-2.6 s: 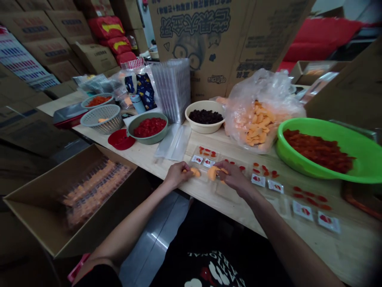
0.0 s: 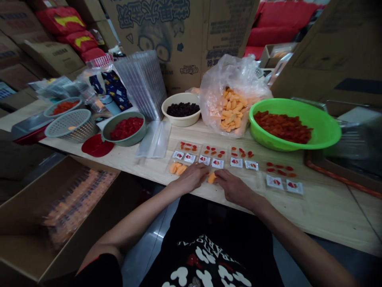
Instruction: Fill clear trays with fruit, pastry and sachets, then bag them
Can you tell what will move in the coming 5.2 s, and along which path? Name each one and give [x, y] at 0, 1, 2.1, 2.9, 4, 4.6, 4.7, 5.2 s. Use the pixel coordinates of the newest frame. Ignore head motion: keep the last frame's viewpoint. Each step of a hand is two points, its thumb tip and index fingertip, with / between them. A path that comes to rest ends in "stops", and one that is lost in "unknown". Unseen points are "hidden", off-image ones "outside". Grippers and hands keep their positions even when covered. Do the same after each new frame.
orange pastry pieces: hidden [234, 113] [253, 161] [248, 176] stops
orange pastry piece: hidden hidden hidden hidden hidden [249, 129] [274, 163] [282, 201]
orange pastry piece: hidden hidden hidden hidden hidden [321, 177] [331, 196] [296, 202]
left hand: [206, 175]/[210, 176] [211, 176]/[216, 168] [239, 176]/[239, 173] [231, 187]/[247, 183] [229, 120]/[228, 121] [249, 130]/[254, 124] [270, 162]/[276, 158] [278, 200]/[283, 204]
right hand: [226, 184]/[213, 182] [230, 118]/[229, 117] [257, 160]/[250, 155] [266, 197]/[246, 184] [245, 105]/[245, 110] [337, 178]/[329, 172] [346, 194]/[338, 190] [311, 208]/[307, 208]

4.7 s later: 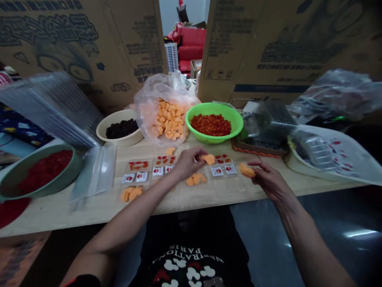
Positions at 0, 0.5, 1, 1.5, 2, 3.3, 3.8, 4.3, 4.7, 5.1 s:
orange pastry piece: [208, 159] [225, 186] [229, 186] [233, 186] [228, 183] stops
orange pastry piece: [247, 170] [235, 183] [232, 185] [236, 183] stops
clear plastic tray lid: hidden hidden hidden hidden hidden hidden hidden hidden [195, 145] [158, 169]
left hand: [202, 160]/[205, 156] [219, 188]/[223, 189] [222, 188]/[226, 184] [225, 191]/[228, 190] [166, 153]/[168, 150] [206, 135]/[207, 121] [132, 175]/[130, 171] [144, 173]/[144, 166] [187, 153]/[199, 154] [149, 175]/[170, 168]
right hand: [249, 167]/[248, 165] [240, 184]/[239, 184] [236, 190]/[232, 184] [248, 186]/[241, 181] [234, 176]/[229, 171] [208, 125]/[197, 125] [255, 132]/[254, 134] unknown

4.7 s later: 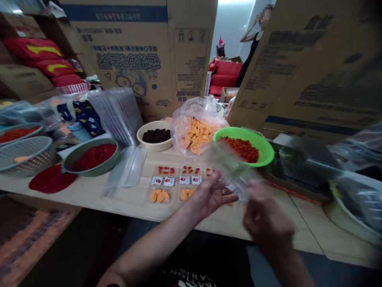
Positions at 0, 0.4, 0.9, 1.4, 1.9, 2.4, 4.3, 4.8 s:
clear plastic tray lid: [228, 166] [188, 179] [172, 170] [182, 188] [187, 179] [194, 192] hidden hidden
left hand: [221, 172]/[230, 175] [182, 183]/[198, 181] [164, 173]/[168, 166] [181, 181]/[186, 178] [187, 181]/[183, 187] [183, 179]/[190, 180] unknown
right hand: [258, 201]/[251, 188] [187, 205]/[192, 177] [189, 197]/[188, 172] [187, 216]/[185, 183] [187, 205]/[196, 166] [191, 207]/[196, 170] unknown

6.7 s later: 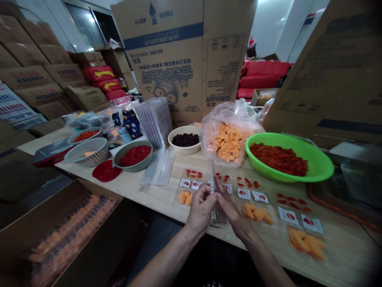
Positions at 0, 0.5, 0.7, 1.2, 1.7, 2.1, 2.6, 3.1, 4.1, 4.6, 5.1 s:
clear plastic tray lid: [215, 195] [224, 196] [218, 195] [208, 194] [184, 185] [191, 185] [190, 185] [185, 184] [181, 175] [182, 172] [182, 172]
clear plastic tray lid: hidden hidden hidden [225, 192] [252, 187] [241, 187] [236, 194] [235, 194] [232, 193] [220, 199] [224, 192]
clear tray with fruit and sachets: [190, 185] [190, 185] [190, 185] [190, 185] [190, 185] [190, 185] [190, 185] [190, 185] [181, 175] [182, 172] [182, 172]
left hand: [219, 192]/[214, 198] [233, 197]/[234, 199] [228, 198]/[228, 198] [203, 188]/[205, 188] [178, 180]/[177, 180] [208, 183]/[193, 170] [205, 187]/[192, 170] [202, 187]/[191, 169] [200, 188]/[189, 175] [224, 196]/[222, 196] [212, 185]/[214, 185]
right hand: [217, 196]/[215, 179] [235, 202]/[228, 203] [228, 202]/[221, 203] [236, 195]/[225, 187] [259, 190]/[251, 180] [246, 191]/[241, 180] [239, 194]/[236, 183] [237, 196]/[236, 186] [234, 196]/[230, 182] unknown

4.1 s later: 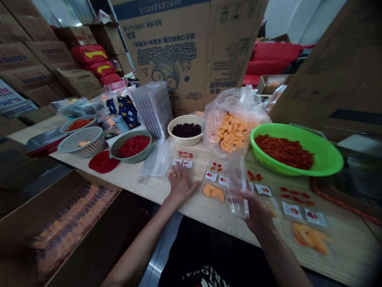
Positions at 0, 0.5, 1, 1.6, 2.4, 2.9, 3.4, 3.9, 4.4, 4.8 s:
clear plastic tray lid: [238, 187] [227, 195] [231, 187] [238, 186] [251, 207] [245, 209] [236, 209] [243, 200] [219, 183] [222, 182]
clear plastic tray lid: hidden hidden hidden [271, 140] [302, 158] stops
left hand: [202, 181]/[191, 168] [230, 192]/[227, 191] [217, 179]/[218, 179] [222, 172]/[219, 171] [240, 202]/[238, 198] [241, 202]/[236, 198] [236, 199]/[232, 198] [228, 186]/[227, 187] [223, 182]/[214, 174] [233, 198]/[223, 176]

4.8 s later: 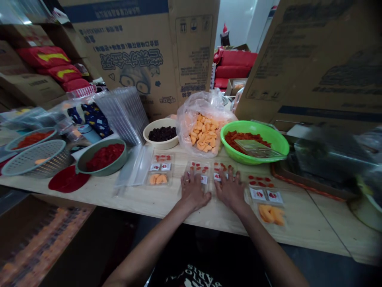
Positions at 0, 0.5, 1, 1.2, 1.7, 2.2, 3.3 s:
clear plastic tray lid: [196, 181] [186, 172] stops
clear plastic tray lid: [227, 182] [220, 180] [219, 171] stops
clear plastic tray lid: [259, 149] [251, 153] [239, 159] [248, 181] [253, 187] [248, 174] [259, 192]
left hand: [209, 194]/[199, 175] [230, 200]/[228, 182] [245, 172]/[242, 171] [252, 181]/[246, 181] [251, 185]/[245, 187] [235, 173]/[231, 174] [266, 224]/[263, 202]

